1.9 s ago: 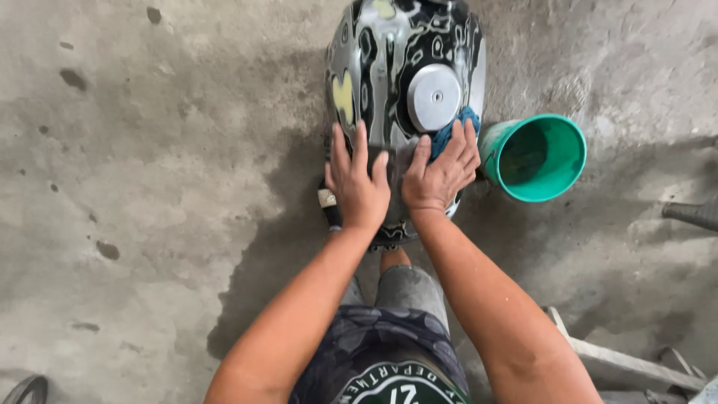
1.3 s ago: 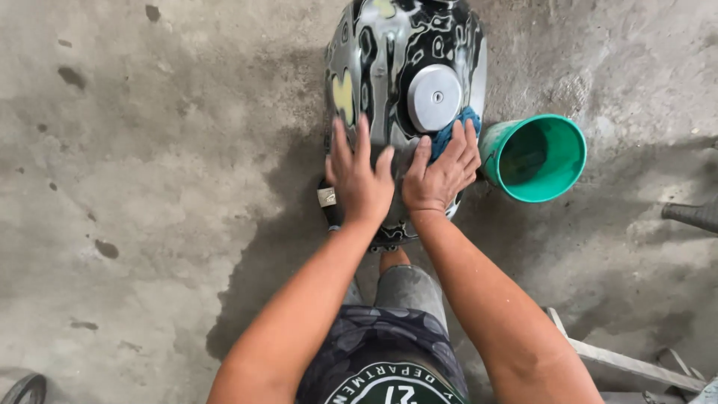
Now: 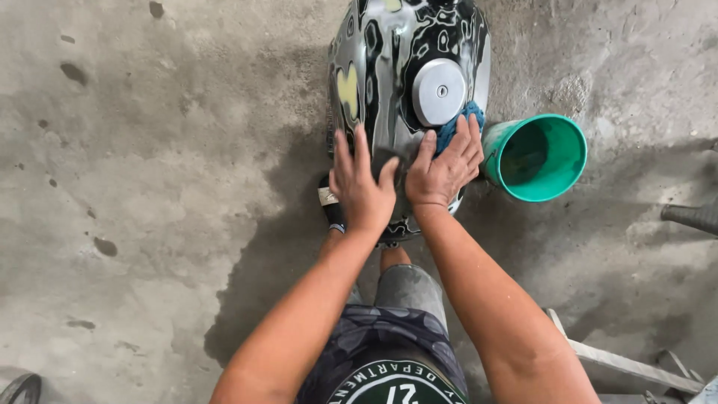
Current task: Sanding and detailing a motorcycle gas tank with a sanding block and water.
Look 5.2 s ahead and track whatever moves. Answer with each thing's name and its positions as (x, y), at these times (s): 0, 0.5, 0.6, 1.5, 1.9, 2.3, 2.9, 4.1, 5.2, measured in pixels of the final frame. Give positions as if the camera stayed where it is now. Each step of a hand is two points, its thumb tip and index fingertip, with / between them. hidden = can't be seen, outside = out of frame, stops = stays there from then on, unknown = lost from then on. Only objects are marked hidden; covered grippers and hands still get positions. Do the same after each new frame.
dark sandpaper sanding block: (375, 164) (378, 166) (383, 111) (373, 107) (374, 105) (373, 106) (374, 104) (382, 99) (350, 192)
blue cloth: (460, 123) (457, 126) (464, 123) (458, 130) (458, 131) (457, 133) (456, 131) (453, 125) (399, 181)
left hand: (396, 158)/(359, 124) (396, 155)/(360, 121) (403, 111)/(368, 75) (386, 99)/(350, 76) (384, 97)/(349, 75) (384, 97)/(349, 76) (386, 94)/(350, 73) (399, 93)/(365, 59) (346, 177)/(342, 190)
right hand: (428, 136)/(461, 119) (430, 137)/(462, 118) (430, 137)/(462, 119) (429, 141)/(461, 123) (428, 141)/(461, 123) (428, 142)/(460, 124) (430, 138)/(460, 121) (419, 148)/(446, 119) (404, 216)/(391, 188)

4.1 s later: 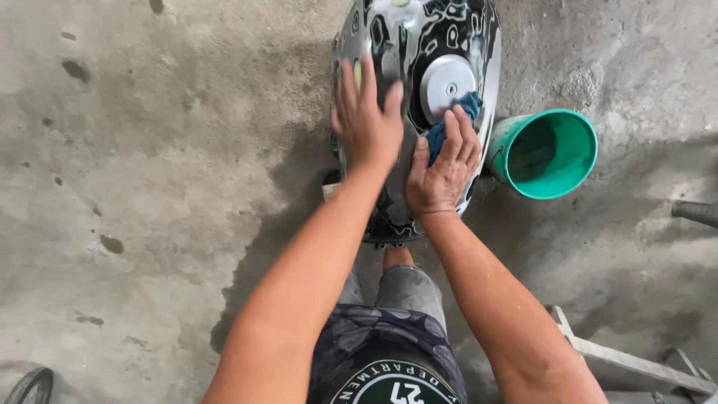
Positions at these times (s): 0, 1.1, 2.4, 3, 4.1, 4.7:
dark sandpaper sanding block: (380, 93) (348, 189) (396, 134) (419, 88) (413, 185) (407, 152)
blue cloth: (453, 120) (398, 178) (494, 111) stops
left hand: (398, 87)/(363, 52) (344, 174)/(340, 187) (421, 161)/(408, 130) (440, 143)/(424, 97) (414, 216)/(415, 185) (417, 161)/(368, 125)
right hand: (419, 144)/(447, 114) (403, 214)/(390, 186) (468, 131)/(495, 108) stops

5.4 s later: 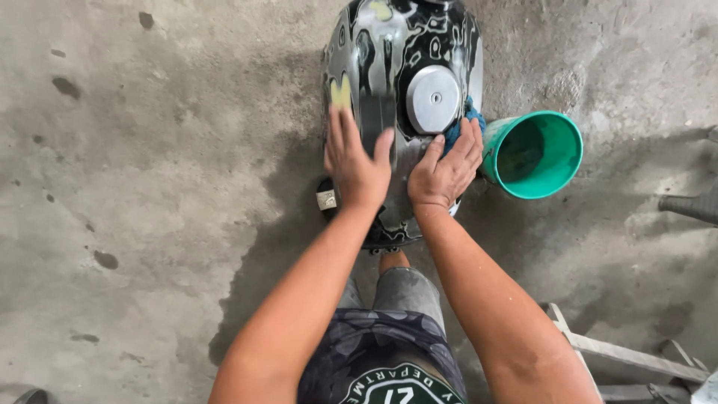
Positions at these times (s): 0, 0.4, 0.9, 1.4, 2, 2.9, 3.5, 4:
dark sandpaper sanding block: (376, 119) (376, 107) (378, 131) (379, 145) (379, 102) (375, 102) (372, 82) (378, 111)
left hand: (387, 136)/(340, 109) (388, 129)/(340, 102) (390, 146)/(345, 118) (385, 164)/(343, 133) (390, 114)/(341, 85) (384, 115)/(340, 86) (382, 95)/(339, 67) (388, 127)/(344, 97)
right hand: (439, 137)/(464, 120) (438, 139)/(464, 120) (439, 137)/(464, 120) (440, 135)/(466, 116) (409, 131)/(464, 116) stops

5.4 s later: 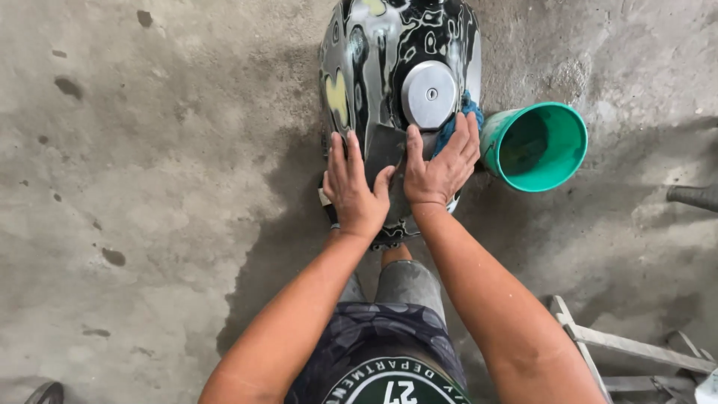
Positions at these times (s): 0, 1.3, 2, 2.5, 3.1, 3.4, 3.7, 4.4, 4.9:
dark sandpaper sanding block: (383, 150) (383, 148) (358, 63) (334, 133) (311, 148) (321, 153) (352, 175) (391, 211) (404, 218)
blue cloth: (462, 118) (462, 121) (461, 123) (373, 77) (373, 88) (378, 162) (406, 198) (451, 200) (457, 240)
left hand: (390, 169)/(349, 134) (387, 159)/(342, 128) (368, 81)/(332, 64) (347, 144)/(336, 153) (322, 153)/(314, 161) (329, 159)/(322, 165) (358, 187)/(344, 186) (393, 223)/(380, 213) (408, 230)/(397, 222)
right hand: (412, 129)/(462, 114) (415, 133)/(462, 118) (421, 135)/(461, 118) (357, 130)/(353, 92) (370, 133)/(371, 98) (379, 202)/(372, 171) (421, 232)/(408, 210) (474, 218)/(476, 204) (490, 265)/(497, 261)

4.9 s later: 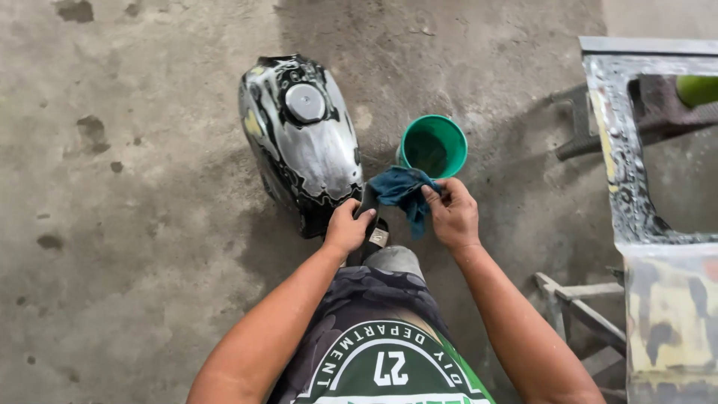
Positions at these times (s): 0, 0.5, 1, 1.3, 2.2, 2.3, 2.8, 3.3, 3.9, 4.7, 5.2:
dark sandpaper sanding block: (367, 204) (389, 215) (398, 207) (404, 206) (395, 187) (394, 185) (390, 176) (413, 169) (449, 159) (490, 119) (495, 114)
blue cloth: (404, 191) (436, 215) (430, 169) (426, 165) (417, 157) (416, 156) (414, 143) (408, 175) (485, 111) (601, 66) (601, 55)
left hand: (373, 211)/(364, 212) (392, 222)/(384, 223) (400, 210)/(394, 214) (405, 206)/(401, 209) (392, 173)/(387, 174) (399, 176)/(394, 177) (400, 178)/(399, 183) (388, 200)/(385, 202) (448, 168)/(448, 171) (495, 128)/(494, 132) (514, 129)/(502, 122)
right hand: (428, 187)/(433, 186) (457, 212)/(461, 206) (453, 226)/(465, 214) (439, 229)/(445, 222) (404, 190)/(406, 190) (414, 184)/(414, 180) (412, 172)/(415, 173) (409, 204)/(408, 201) (472, 149)/(466, 148) (555, 99)/(546, 109) (538, 97)/(549, 104)

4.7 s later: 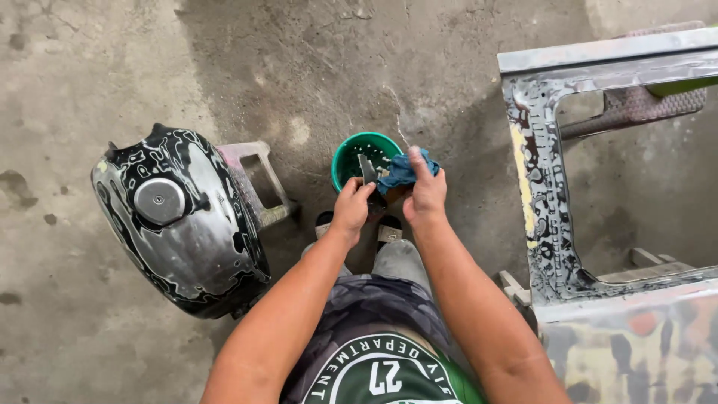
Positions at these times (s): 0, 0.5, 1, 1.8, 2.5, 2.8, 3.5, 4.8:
dark sandpaper sanding block: (368, 173) (367, 171) (356, 173) (384, 172) (400, 173) (361, 173) (243, 225) (227, 228)
blue cloth: (404, 171) (409, 154) (421, 146) (405, 163) (404, 159) (374, 181) (217, 235) (232, 179)
left hand: (371, 183)/(374, 184) (386, 186)/(376, 177) (365, 186)/(354, 176) (394, 173)/(393, 154) (404, 169)/(413, 160) (360, 184)/(363, 170) (252, 234)/(253, 223) (227, 238)/(230, 226)
right hand: (422, 153)/(420, 159) (407, 150)/(425, 151) (433, 128)/(442, 139) (415, 153)/(418, 157) (401, 151)/(412, 136) (386, 154)/(393, 144) (253, 206)/(259, 198) (279, 172)/(276, 158)

